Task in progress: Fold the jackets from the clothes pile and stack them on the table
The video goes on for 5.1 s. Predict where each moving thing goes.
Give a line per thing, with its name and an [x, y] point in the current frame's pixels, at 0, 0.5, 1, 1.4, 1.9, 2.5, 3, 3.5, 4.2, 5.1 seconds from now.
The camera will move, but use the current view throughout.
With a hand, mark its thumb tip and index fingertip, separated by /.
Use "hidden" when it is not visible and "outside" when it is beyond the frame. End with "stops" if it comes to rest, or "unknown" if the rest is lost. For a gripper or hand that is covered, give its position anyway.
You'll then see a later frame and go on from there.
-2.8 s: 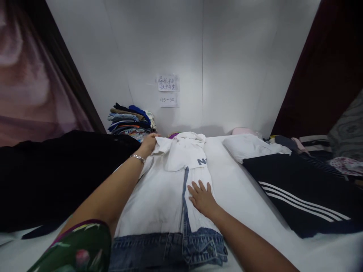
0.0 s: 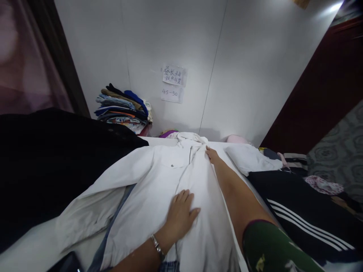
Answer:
left hand: [197, 208]/[193, 195] [199, 211]/[194, 195] [198, 210]/[193, 195] [198, 210]/[193, 194] [199, 210]/[194, 194] [198, 209]/[193, 194] [198, 211]/[193, 195] [197, 215]/[194, 197] [199, 214]/[195, 197] [201, 215]/[194, 196]

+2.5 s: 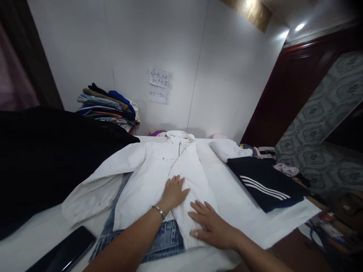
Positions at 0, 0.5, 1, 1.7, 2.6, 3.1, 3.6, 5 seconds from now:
left hand: [188, 189]/[184, 179] [188, 190]/[183, 180] [187, 193]/[185, 181] [189, 191]/[185, 181] [190, 191]/[184, 180] [122, 176]/[114, 165] [74, 172]/[75, 175] [133, 193]/[129, 195]
right hand: [194, 234]/[187, 211] [196, 154]/[197, 154] unknown

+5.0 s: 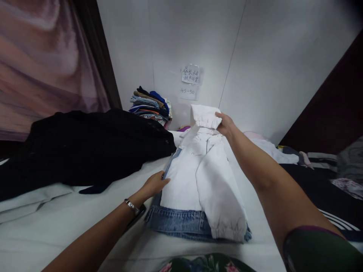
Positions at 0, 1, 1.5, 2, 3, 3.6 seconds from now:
white hooded jacket with denim hem: [200, 174] [212, 174] stops
left hand: [169, 179]/[166, 180] [203, 178]/[202, 176] [207, 175]/[207, 180] [199, 172]/[200, 173] [195, 200]/[196, 191] [197, 204]/[191, 189]
right hand: [215, 114]/[214, 109] [253, 125]/[250, 122] [251, 131]/[248, 127] [215, 178]/[211, 170] [213, 203]/[209, 189] [211, 182]/[205, 173]

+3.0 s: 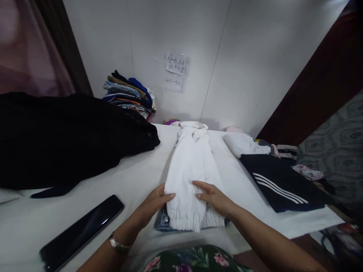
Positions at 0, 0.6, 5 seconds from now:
white hooded jacket with denim hem: [192, 168] [194, 167] [196, 181]
left hand: [177, 194]/[179, 185] [180, 198]/[174, 184] [163, 160]/[164, 152]
right hand: [196, 195]/[192, 182] [194, 175]/[189, 167] [280, 167]/[287, 164]

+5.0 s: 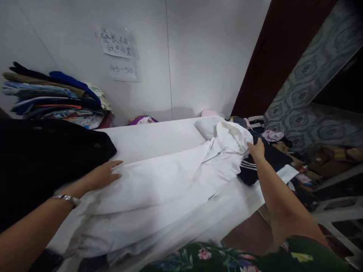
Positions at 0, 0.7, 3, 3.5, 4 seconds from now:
white hooded jacket with denim hem: [167, 185] [187, 182] [158, 193] [160, 192] [157, 195]
left hand: [118, 176]/[122, 164] [76, 216]/[71, 208] [69, 197]/[51, 196] [100, 186]/[101, 178] [121, 181]/[120, 172]
right hand: [247, 143]/[252, 138] [183, 196]/[178, 183] [201, 154]/[197, 147] [199, 152]/[197, 149] [191, 157]/[190, 149]

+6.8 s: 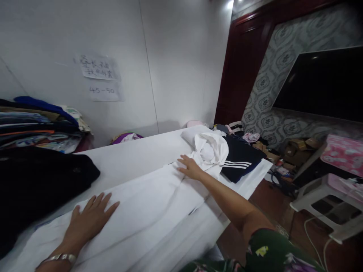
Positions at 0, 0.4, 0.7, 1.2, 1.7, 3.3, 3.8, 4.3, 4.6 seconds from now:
white hooded jacket with denim hem: [153, 208] [158, 203] [158, 202] [152, 208] [145, 212] [134, 218] stops
right hand: [178, 168]/[177, 159] [214, 144]/[217, 140] [216, 142]/[214, 143] [193, 167]/[189, 166] [198, 178]/[198, 164] [146, 220]/[140, 221] [146, 234]/[145, 235] [162, 206]/[154, 204] [169, 159]/[167, 156]

